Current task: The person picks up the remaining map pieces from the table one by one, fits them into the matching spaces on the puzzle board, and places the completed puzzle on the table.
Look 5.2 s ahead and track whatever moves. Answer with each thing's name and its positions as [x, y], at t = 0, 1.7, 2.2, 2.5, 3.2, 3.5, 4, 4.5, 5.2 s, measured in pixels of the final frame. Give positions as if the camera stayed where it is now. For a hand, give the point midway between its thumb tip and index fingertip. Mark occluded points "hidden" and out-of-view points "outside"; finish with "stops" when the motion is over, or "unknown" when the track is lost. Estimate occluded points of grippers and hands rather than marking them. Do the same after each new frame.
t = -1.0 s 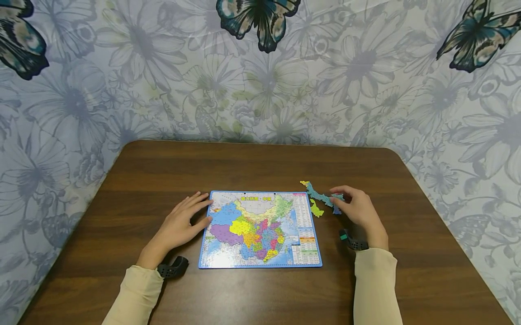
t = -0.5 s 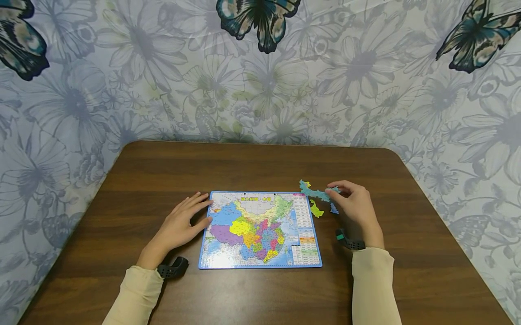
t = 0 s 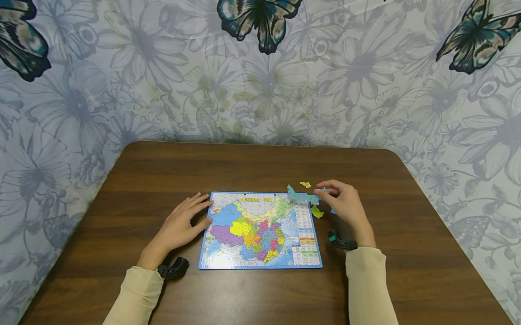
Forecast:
large teal map piece: [304, 197] [280, 210] [281, 210] [280, 210] [278, 211] [278, 211] [273, 211] [268, 214] [265, 215]
right hand: [316, 191] [286, 203] [286, 207] [286, 210] [285, 209] [284, 210] [280, 209] [273, 214] [270, 214]

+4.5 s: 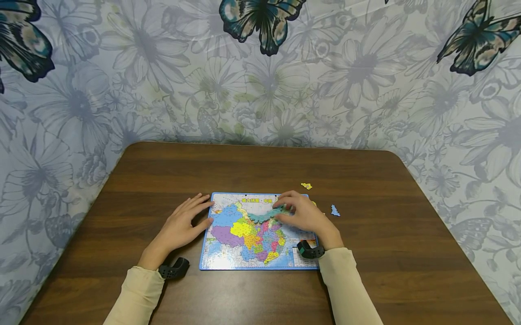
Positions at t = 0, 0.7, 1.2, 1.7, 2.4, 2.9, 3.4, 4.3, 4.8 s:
right hand: [274, 215] [271, 215] [270, 216] [265, 216] [253, 224] [254, 223] [268, 215] [284, 205] [297, 191]

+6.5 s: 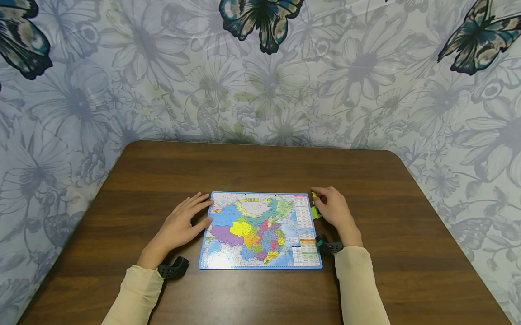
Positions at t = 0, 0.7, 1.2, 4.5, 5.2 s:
small yellow map piece: [313, 194] [314, 199] [315, 200] [300, 204] [286, 209]
right hand: [315, 194] [316, 200] [317, 200] [301, 205] [286, 211]

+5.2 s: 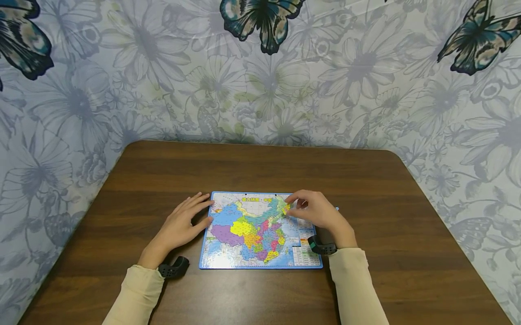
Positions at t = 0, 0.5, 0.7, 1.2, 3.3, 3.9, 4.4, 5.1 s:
small yellow map piece: [287, 209] [280, 215] [278, 216] [274, 219] stops
right hand: [287, 210] [280, 217] [278, 219] [273, 222] [270, 227] stops

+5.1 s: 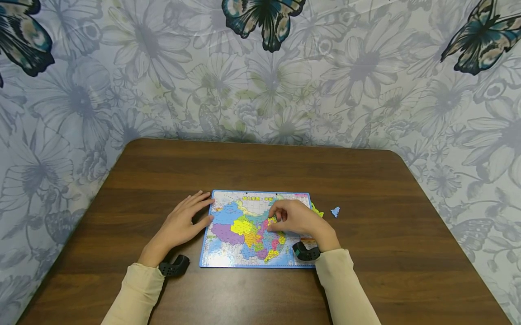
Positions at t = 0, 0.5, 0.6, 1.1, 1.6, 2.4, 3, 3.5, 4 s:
right hand: [269, 226] [269, 226] [270, 226] [270, 224] [272, 221] [269, 221] [270, 222] [279, 215] [290, 200]

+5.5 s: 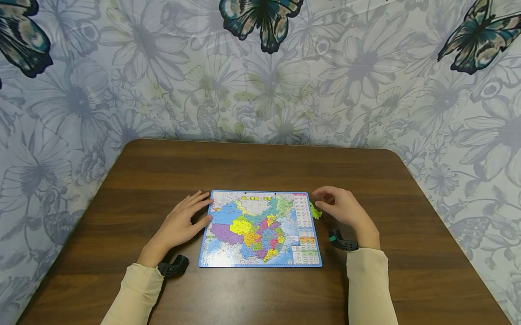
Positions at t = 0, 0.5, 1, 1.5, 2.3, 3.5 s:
right hand: [316, 201] [316, 209] [315, 213] [316, 213] [317, 210] [317, 204]

